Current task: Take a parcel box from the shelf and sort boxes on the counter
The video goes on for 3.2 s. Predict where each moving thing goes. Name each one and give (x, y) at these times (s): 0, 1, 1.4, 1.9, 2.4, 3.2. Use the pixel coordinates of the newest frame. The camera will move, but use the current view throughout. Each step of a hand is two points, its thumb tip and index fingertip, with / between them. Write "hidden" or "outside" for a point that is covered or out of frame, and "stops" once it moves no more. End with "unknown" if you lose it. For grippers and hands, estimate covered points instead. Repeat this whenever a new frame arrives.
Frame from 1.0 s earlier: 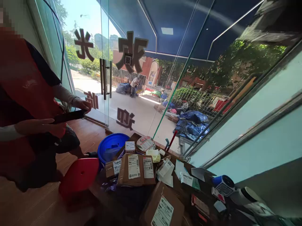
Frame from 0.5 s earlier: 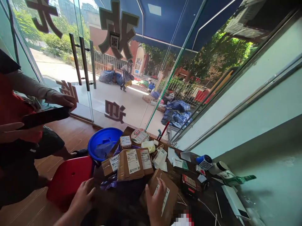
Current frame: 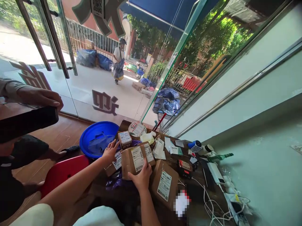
large brown cardboard box with shipping label: (133, 161) (134, 175) (134, 175) (134, 175) (139, 187) (137, 186)
left hand: (112, 161)/(119, 142) (116, 158)/(126, 141) (115, 157)/(126, 142) (115, 170)/(112, 152) (113, 173)/(109, 155) (115, 166)/(110, 152)
right hand: (131, 173)/(145, 159) (126, 189)/(144, 176) (132, 172)/(151, 160) (127, 188)/(145, 175) (139, 200)/(155, 190) (137, 197)/(152, 186)

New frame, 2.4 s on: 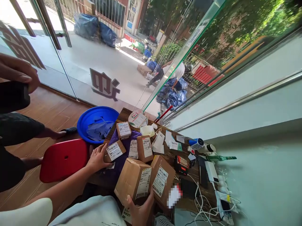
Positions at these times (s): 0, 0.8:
left hand: (109, 162)/(106, 144) (111, 156)/(107, 141)
right hand: (132, 194)/(151, 186) (131, 190)/(147, 181)

